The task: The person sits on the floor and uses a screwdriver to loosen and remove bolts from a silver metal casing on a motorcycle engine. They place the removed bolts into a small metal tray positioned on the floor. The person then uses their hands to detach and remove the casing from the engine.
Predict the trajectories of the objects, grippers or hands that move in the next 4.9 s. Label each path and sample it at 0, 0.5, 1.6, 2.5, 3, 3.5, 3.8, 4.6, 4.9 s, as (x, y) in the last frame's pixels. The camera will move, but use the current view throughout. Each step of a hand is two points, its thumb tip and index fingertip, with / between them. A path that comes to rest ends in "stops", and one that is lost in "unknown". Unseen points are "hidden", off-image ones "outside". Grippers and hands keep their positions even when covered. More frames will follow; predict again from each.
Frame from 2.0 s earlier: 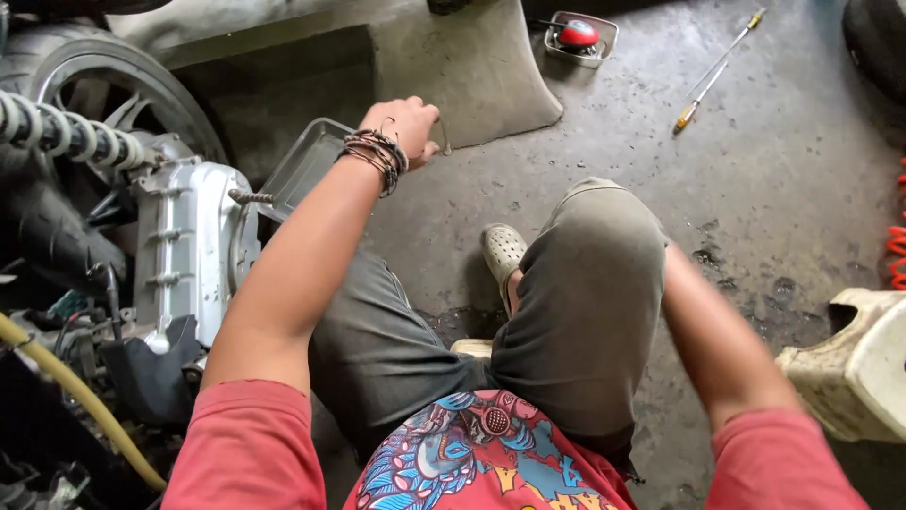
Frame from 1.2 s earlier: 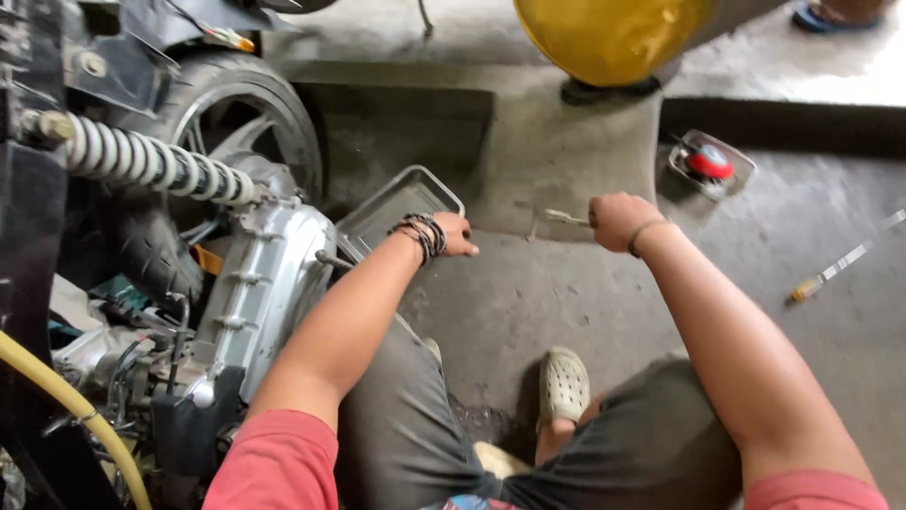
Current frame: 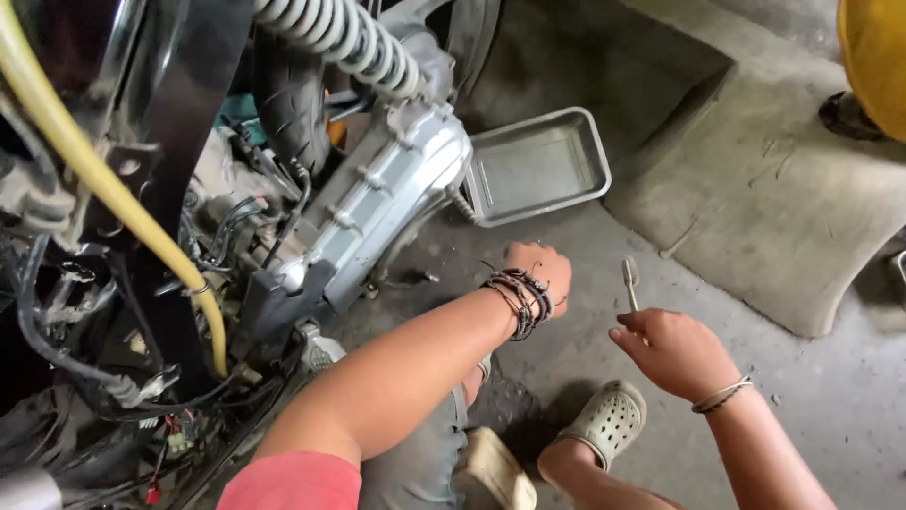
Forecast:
old pale toothbrush: (633, 300) (595, 298) (450, 267) (371, 259) (377, 269) (395, 243) (368, 276) (391, 277) (410, 251)
left hand: (557, 290)/(548, 295) (513, 303)/(520, 298) (308, 338)/(326, 311) (292, 332)/(315, 323) (291, 348)/(303, 346) (281, 354)/(310, 345) (317, 336)/(337, 331) (335, 330)/(351, 312) (336, 327)/(356, 314)
right hand: (621, 329)/(619, 324) (584, 332)/(613, 335) (510, 284)/(479, 281) (385, 256)/(385, 250) (389, 256)/(385, 249) (404, 235)/(397, 226) (375, 266)/(386, 262) (415, 246)/(422, 252) (418, 239)/(417, 233)

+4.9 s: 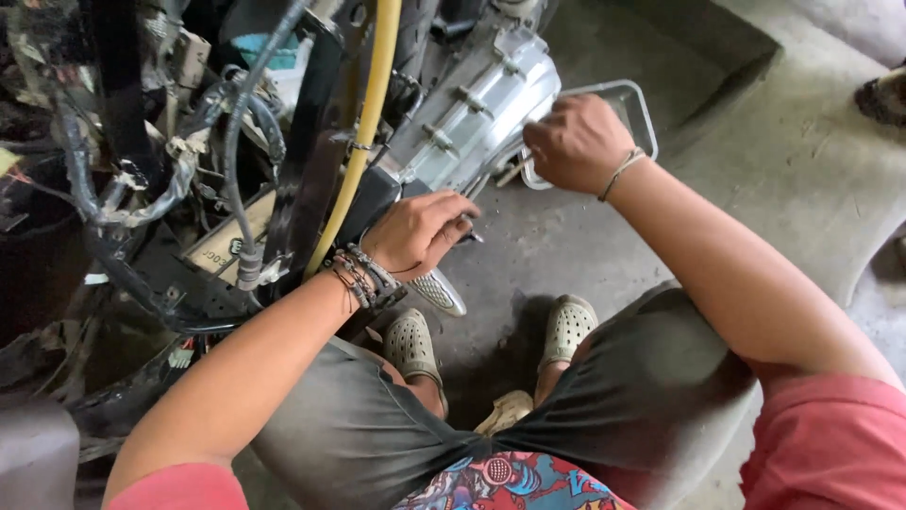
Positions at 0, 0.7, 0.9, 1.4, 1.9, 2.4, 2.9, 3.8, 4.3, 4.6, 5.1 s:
old pale toothbrush: (521, 162) (510, 150) (476, 204) (475, 190) (516, 147) (576, 115) (602, 57) (485, 139) (546, 86) (513, 125) (620, 68)
left hand: (467, 219)/(480, 212) (471, 222)/(470, 222) (472, 224)/(469, 219) (463, 217)/(477, 206) (471, 227)/(469, 225) (478, 246)/(468, 234) (491, 253)/(480, 239) (471, 236)/(477, 229) (498, 296)/(474, 269) (496, 284)/(481, 255) (483, 251)/(475, 226)
right hand: (533, 147)/(530, 143) (518, 149)/(520, 150) (490, 186)/(505, 185) (502, 174)/(500, 172) (544, 139)/(539, 138) (586, 122)/(595, 113) (616, 70)/(620, 75) (531, 139)/(521, 133) (552, 104)/(556, 107) (570, 101)/(576, 108) (620, 90)/(616, 91)

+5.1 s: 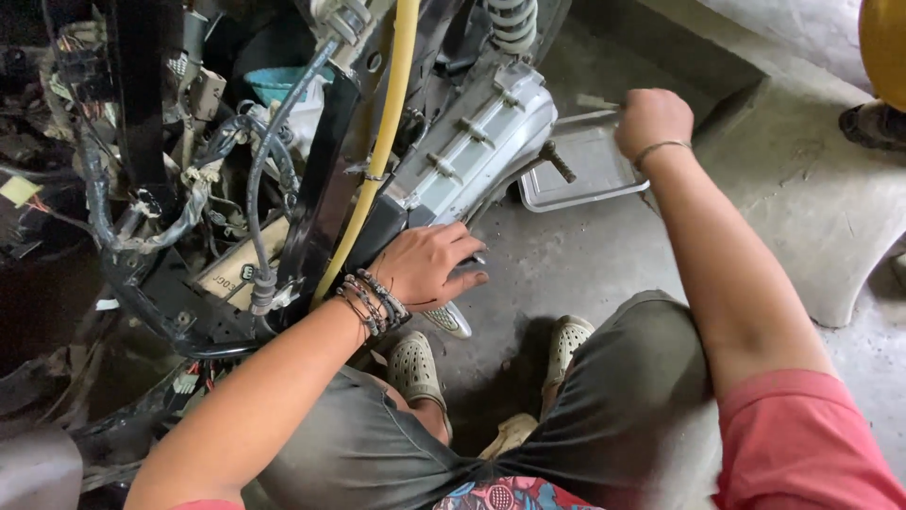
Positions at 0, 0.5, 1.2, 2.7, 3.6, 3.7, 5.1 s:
old pale toothbrush: (612, 105) (582, 147) (564, 132) (530, 109) (471, 203) (517, 149) (598, 113)
left hand: (485, 279)/(477, 255) (485, 276)/(481, 250) (484, 277)/(480, 250) (490, 300)/(473, 271) (481, 289)/(469, 265) stops
right hand: (612, 125)/(608, 125) (605, 130)/(597, 129) (581, 138)/(579, 139) (534, 135)/(541, 141) (494, 205)/(495, 199) (521, 170)/(523, 174) (596, 114)/(608, 123)

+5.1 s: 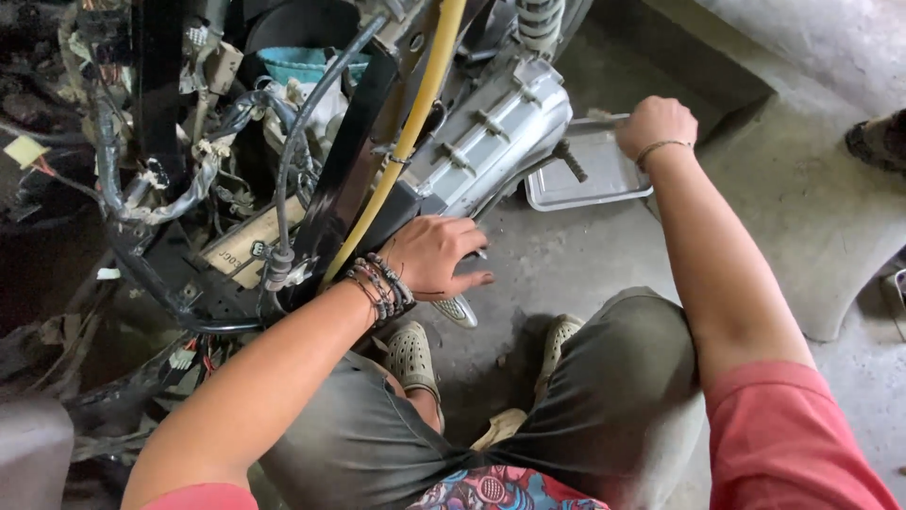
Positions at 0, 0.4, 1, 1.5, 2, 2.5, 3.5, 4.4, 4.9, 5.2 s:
old pale toothbrush: (614, 118) (617, 87) (469, 183) (512, 121) (476, 143) (484, 105) (468, 163) (456, 168) (464, 197) (509, 170)
right hand: (613, 119)/(623, 129) (617, 111)/(623, 124) (502, 173)/(511, 175) (521, 143)/(532, 153) (509, 132)/(532, 147) (492, 137)/(494, 141) (489, 174)/(507, 181) (488, 187)/(496, 190) (492, 196)/(507, 202) (527, 169)/(548, 174)

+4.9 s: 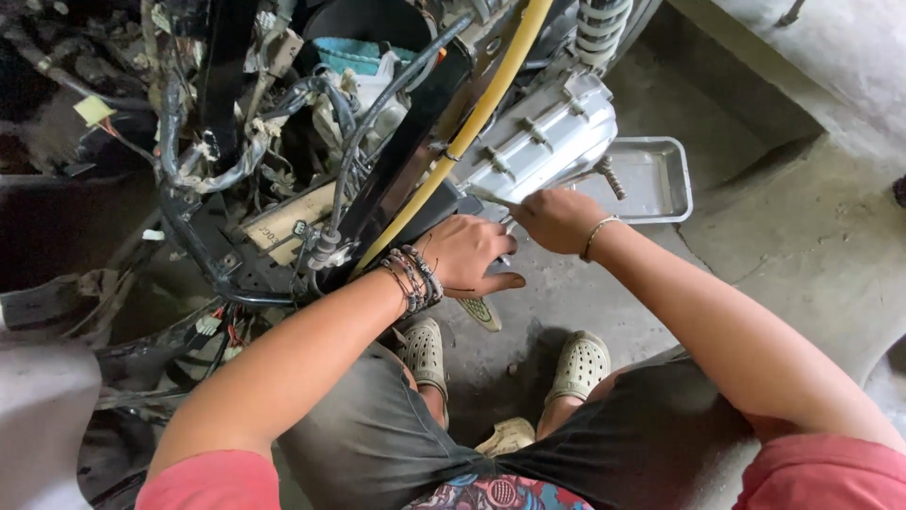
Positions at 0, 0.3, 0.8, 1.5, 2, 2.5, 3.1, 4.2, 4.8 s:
old pale toothbrush: (498, 200) (546, 177) (506, 195) (600, 142) (600, 130) (629, 106) (565, 176) (537, 189) (553, 188)
left hand: (523, 278)/(506, 254) (523, 281)/(505, 254) (522, 285)/(503, 253) (523, 284)/(522, 245) (526, 283)/(524, 244) (524, 282)/(516, 250) (522, 277)/(511, 251) stops
right hand: (526, 202)/(541, 209) (565, 178)/(585, 186) (532, 180)/(570, 188) (623, 124)/(654, 150) (627, 117)/(650, 146) (635, 120)/(652, 143) (594, 173)/(587, 156) (559, 190)/(541, 185) (596, 175)/(589, 168)

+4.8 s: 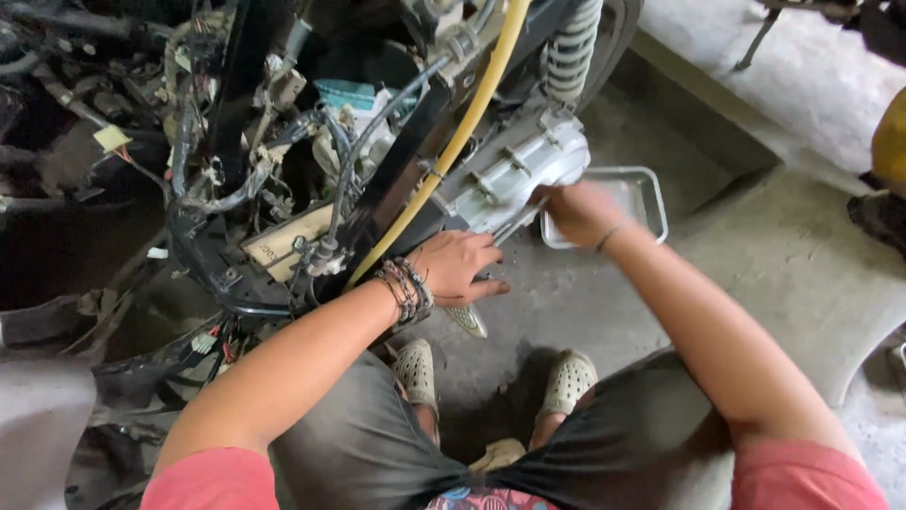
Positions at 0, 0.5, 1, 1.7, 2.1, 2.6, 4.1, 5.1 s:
old pale toothbrush: (535, 208) (518, 195) (509, 198) (500, 232) (506, 220) (484, 189) (563, 190) (549, 188)
left hand: (507, 289)/(492, 266) (505, 296)/(489, 276) (512, 340)/(496, 306) (511, 333)/(497, 301) (507, 325)/(485, 297) (505, 326)/(492, 299) (515, 231)/(514, 197) (512, 232)/(506, 198)
right hand: (573, 195)/(567, 190) (545, 201)/(541, 199) (525, 203)/(522, 201) (511, 229)/(504, 229) (509, 228)/(500, 227) (494, 185)/(502, 205) (578, 199)/(571, 184) (578, 204)/(563, 196)

